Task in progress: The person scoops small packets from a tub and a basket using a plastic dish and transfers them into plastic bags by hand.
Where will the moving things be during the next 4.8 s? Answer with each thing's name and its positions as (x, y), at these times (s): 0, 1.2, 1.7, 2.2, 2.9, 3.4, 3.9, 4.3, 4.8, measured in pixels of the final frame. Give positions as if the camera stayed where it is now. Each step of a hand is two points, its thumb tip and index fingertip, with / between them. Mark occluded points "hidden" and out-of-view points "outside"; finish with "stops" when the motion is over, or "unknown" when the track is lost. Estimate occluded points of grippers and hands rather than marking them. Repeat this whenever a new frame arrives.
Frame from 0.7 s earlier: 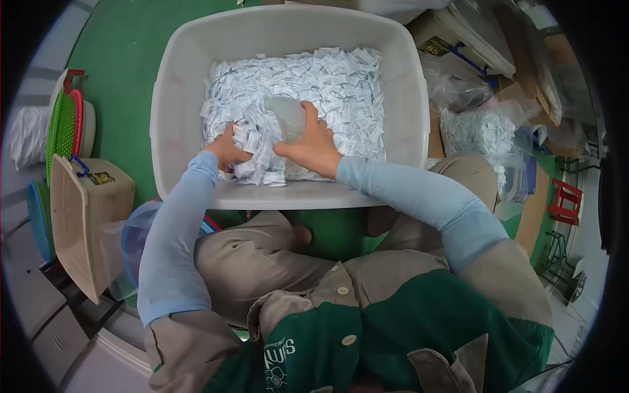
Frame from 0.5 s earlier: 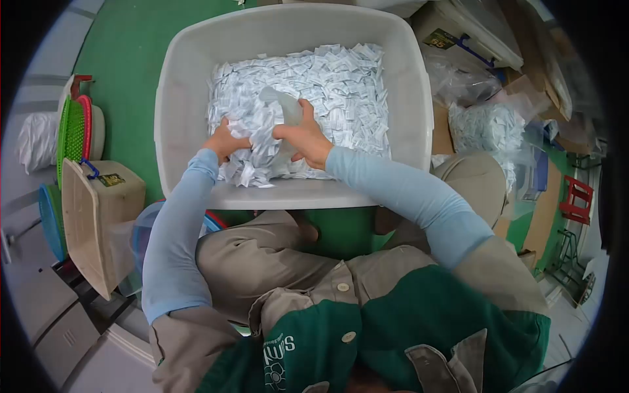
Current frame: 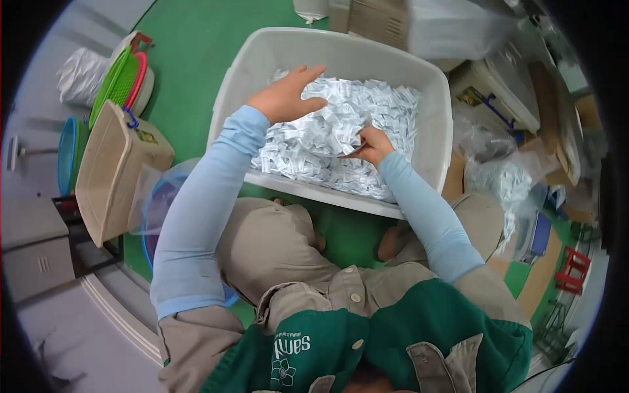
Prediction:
translucent plastic dish: (333, 136) (220, 179) (153, 220) (203, 94) (326, 126) (360, 136) (348, 140) (313, 128) (339, 130)
clear plastic bag: (155, 201) (173, 230) (171, 235) (171, 210) (160, 197) stops
scoopful of small white packets: (328, 124) (222, 156) (202, 187) (184, 218) hidden hidden hidden hidden (181, 210)
scoopful of small white packets: hidden hidden hidden hidden hidden hidden (322, 148) (297, 123) (339, 121)
left hand: (322, 103)/(321, 68) (210, 257)/(213, 251) (196, 259)/(198, 251) (186, 242)/(185, 238) (283, 83)/(281, 66) (255, 152)/(273, 129) (269, 169)/(279, 123) (285, 142)/(278, 109) (337, 135)/(341, 94)
right hand: (355, 132)/(348, 124) (211, 137)/(212, 146) (153, 231)/(140, 194) (203, 96)/(216, 44) (354, 136)/(330, 114) (384, 161)/(374, 123) (345, 163)/(369, 126) (311, 133)/(332, 118) (360, 138)/(352, 129)

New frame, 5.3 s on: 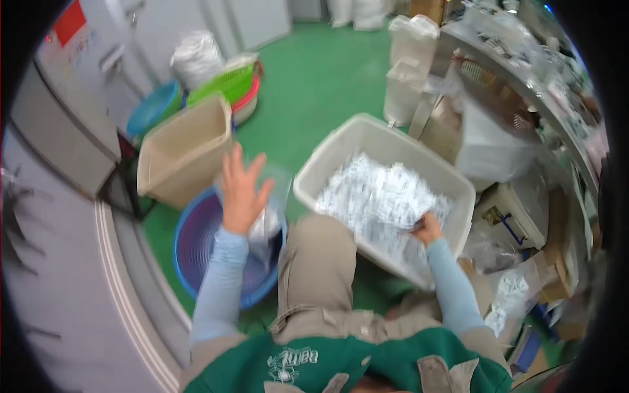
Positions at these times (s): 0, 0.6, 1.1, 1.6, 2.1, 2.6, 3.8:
translucent plastic dish: (399, 202) (376, 159) (299, 177) (270, 155) (243, 164) (385, 191) hidden
clear plastic bag: (264, 215) (256, 200) (234, 212) (223, 192) (249, 201) (267, 197) (267, 197)
scoopful of small white packets: (264, 225) (257, 217) (228, 225) hidden hidden hidden hidden
scoopful of small white packets: (399, 195) (371, 143) (292, 170) (265, 155) (265, 178) (266, 203) (266, 203)
left hand: (269, 183)/(261, 155) (248, 192)/(240, 191) (256, 213)/(229, 187) (251, 199)/(229, 167) (249, 197)/(223, 169) (254, 160)/(231, 130) (499, 144)/(465, 58)
right hand: (418, 209)/(412, 201) (403, 152)/(387, 149) (321, 156)/(310, 161) (275, 134)/(286, 136) (240, 186)/(233, 151) (408, 158)/(422, 143) unknown

